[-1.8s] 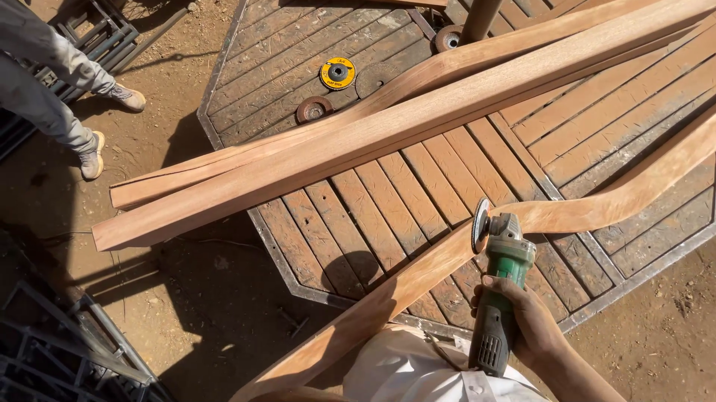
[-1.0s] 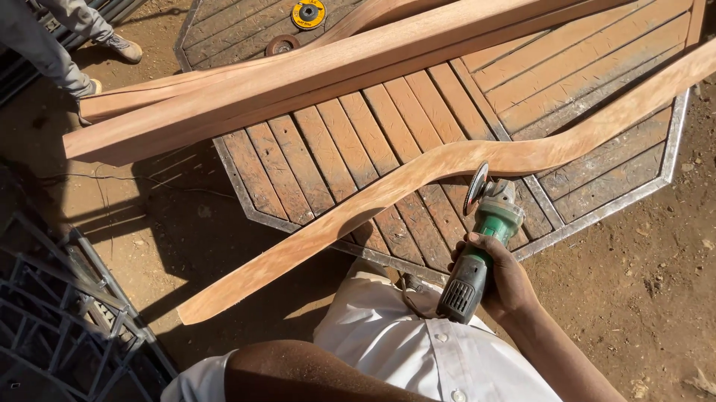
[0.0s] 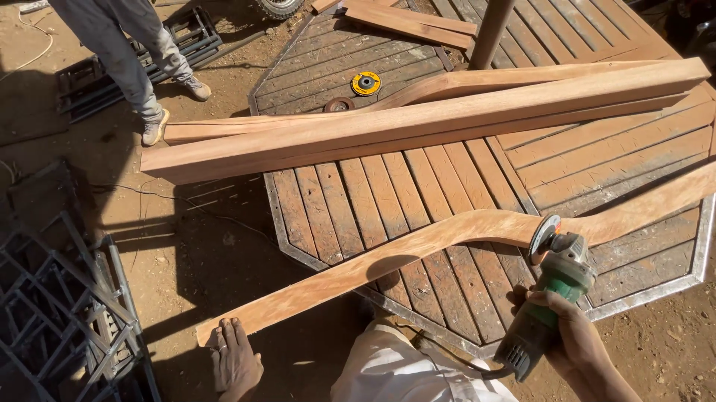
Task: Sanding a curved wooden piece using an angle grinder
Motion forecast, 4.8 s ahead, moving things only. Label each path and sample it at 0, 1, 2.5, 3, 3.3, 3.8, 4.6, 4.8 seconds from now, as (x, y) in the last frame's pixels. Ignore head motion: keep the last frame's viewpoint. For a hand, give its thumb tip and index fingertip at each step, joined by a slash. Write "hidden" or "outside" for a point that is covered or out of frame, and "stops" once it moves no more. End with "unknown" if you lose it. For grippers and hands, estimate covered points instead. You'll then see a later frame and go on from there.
green angle grinder: (550, 296) (470, 282) (402, 228) (433, 252) (432, 261) (433, 261) (419, 256) (433, 244)
curved wooden piece: (481, 224) (580, 190) (574, 185) stops
left hand: (260, 356)/(233, 319) (339, 255)/(333, 215) (403, 316)/(409, 279) (384, 208)/(388, 171) (402, 173)/(368, 206) (367, 217)/(374, 216) (361, 222)/(359, 236) (364, 227)/(381, 222)
right hand: (533, 299)/(533, 292) (443, 286)/(457, 288) (364, 248)/(396, 234) (420, 290)/(457, 268) (418, 290)/(456, 271) (426, 296)/(460, 269) (410, 296)/(441, 241) (400, 273)/(432, 226)

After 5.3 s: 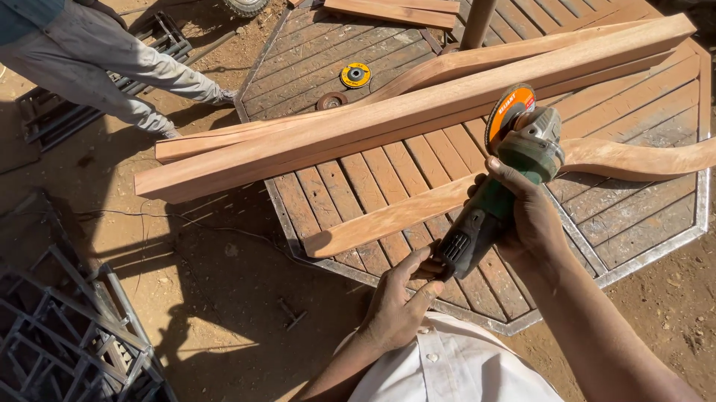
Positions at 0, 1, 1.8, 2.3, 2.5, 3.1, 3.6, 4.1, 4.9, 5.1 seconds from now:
green angle grinder: (503, 188) (523, 252) (512, 245) (385, 226) (356, 222) (299, 272) (317, 278) (441, 214) (352, 261) (436, 233)
curved wooden piece: (582, 154) (582, 154) (582, 154) (582, 154) (582, 154) (582, 154) (563, 159) (570, 158) (572, 160) (578, 160)
left hand: (437, 287)/(430, 249) (495, 311)/(469, 306) (353, 288)/(341, 278) (391, 284)/(381, 255) (370, 272)/(352, 244) (310, 288)/(285, 267) (332, 289)/(313, 282) (447, 229)/(415, 205) (370, 278)/(328, 261) (439, 256)/(409, 225)
right hand: (488, 164)/(489, 167) (511, 243)/(514, 242) (481, 250)/(498, 251) (344, 218)/(368, 228) (295, 209)/(331, 220) (442, 200)/(457, 190) (491, 182)/(527, 148) (498, 177)/(524, 148) (502, 179)/(525, 150) (505, 180)/(528, 148)

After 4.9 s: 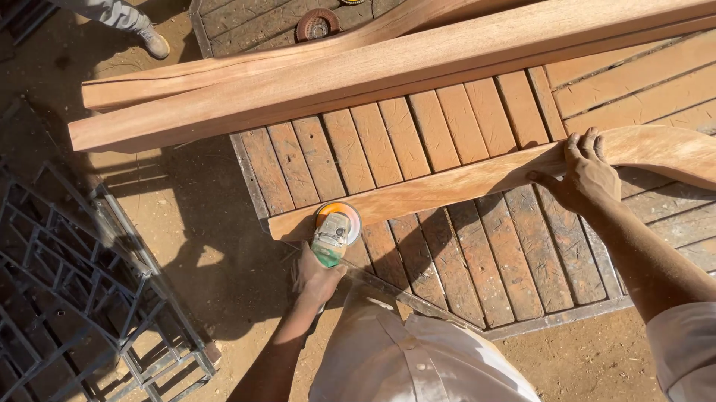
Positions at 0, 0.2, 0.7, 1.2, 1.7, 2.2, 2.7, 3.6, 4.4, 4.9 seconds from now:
green angle grinder: (329, 246) (429, 226) (319, 247) (397, 216) (272, 260) (358, 248) (286, 250) (290, 249) (464, 245) (523, 221)
curved wooden piece: (638, 145) (645, 147) (617, 144) (618, 143) (618, 142) (604, 144) (609, 145) (617, 147) (600, 158) (607, 150)
left hand: (346, 268)/(303, 241) (427, 255)/(401, 210) (334, 267)/(297, 251) (390, 225)/(370, 211) (289, 277)/(274, 263) (365, 265)/(340, 246) (299, 273)/(283, 258) (304, 273)/(280, 256) (444, 267)/(442, 245) (340, 239)/(322, 203)
right hand: (528, 175)/(573, 135) (532, 177)/(579, 131) (538, 167)/(568, 130) (542, 167)/(574, 135) (541, 167)/(574, 132) (545, 166)/(574, 133) (544, 167)/(573, 132) (536, 169)/(569, 130) (439, 247)/(431, 239) (486, 213)/(504, 222)

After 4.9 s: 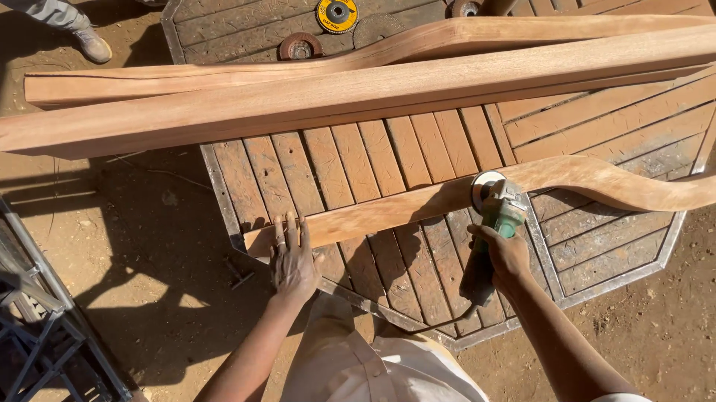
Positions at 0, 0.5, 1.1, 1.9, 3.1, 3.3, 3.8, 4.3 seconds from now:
green angle grinder: (496, 232) (388, 267) (426, 237) (406, 260) (487, 240) (414, 269) (497, 246) (497, 236)
curved wooden piece: (565, 171) (575, 171) (592, 166) (601, 168) (610, 173) (616, 175) (615, 173) (584, 176)
left hand: (321, 255)/(304, 218) (294, 260)/(286, 228) (295, 263)/(287, 223) (287, 263)/(286, 224) (285, 264)/(285, 224) (284, 266)/(286, 226) (283, 264)/(286, 222) (278, 260)/(276, 225)
right hand: (464, 226)/(478, 234) (375, 286)/(396, 277) (408, 257)/(427, 253) (389, 279)/(408, 267) (462, 248)/(475, 254) (396, 290)/(415, 284) (471, 253)/(483, 253) (464, 243)/(476, 246)

